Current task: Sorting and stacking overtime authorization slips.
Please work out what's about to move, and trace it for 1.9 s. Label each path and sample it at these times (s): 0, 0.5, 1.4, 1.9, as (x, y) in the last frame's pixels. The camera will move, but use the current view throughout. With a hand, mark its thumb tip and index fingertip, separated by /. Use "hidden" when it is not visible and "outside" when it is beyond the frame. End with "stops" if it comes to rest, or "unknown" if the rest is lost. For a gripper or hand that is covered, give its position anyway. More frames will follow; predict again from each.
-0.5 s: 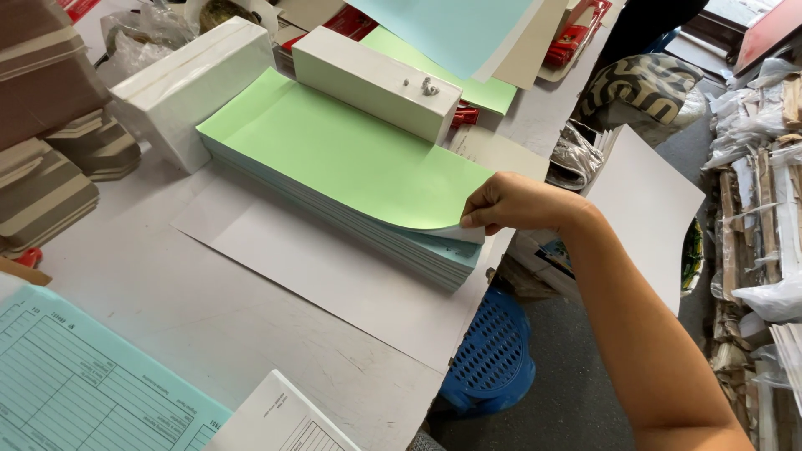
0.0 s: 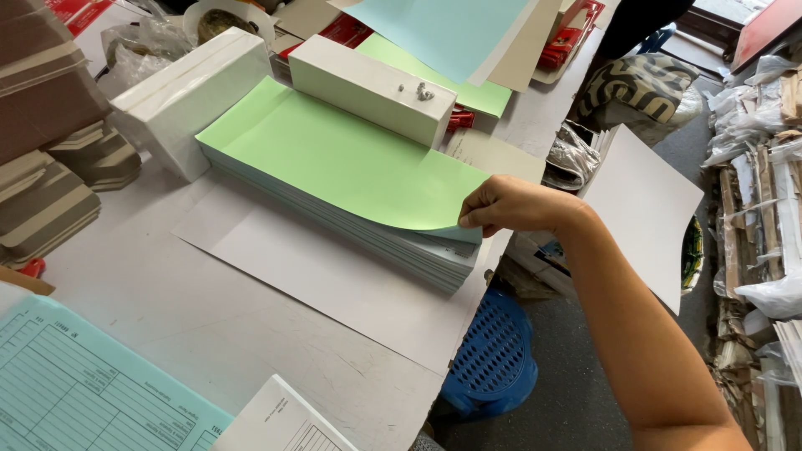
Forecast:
right hand: (462, 221)/(464, 227) (475, 233)/(472, 228) (354, 363)/(355, 350) (342, 359)/(350, 352)

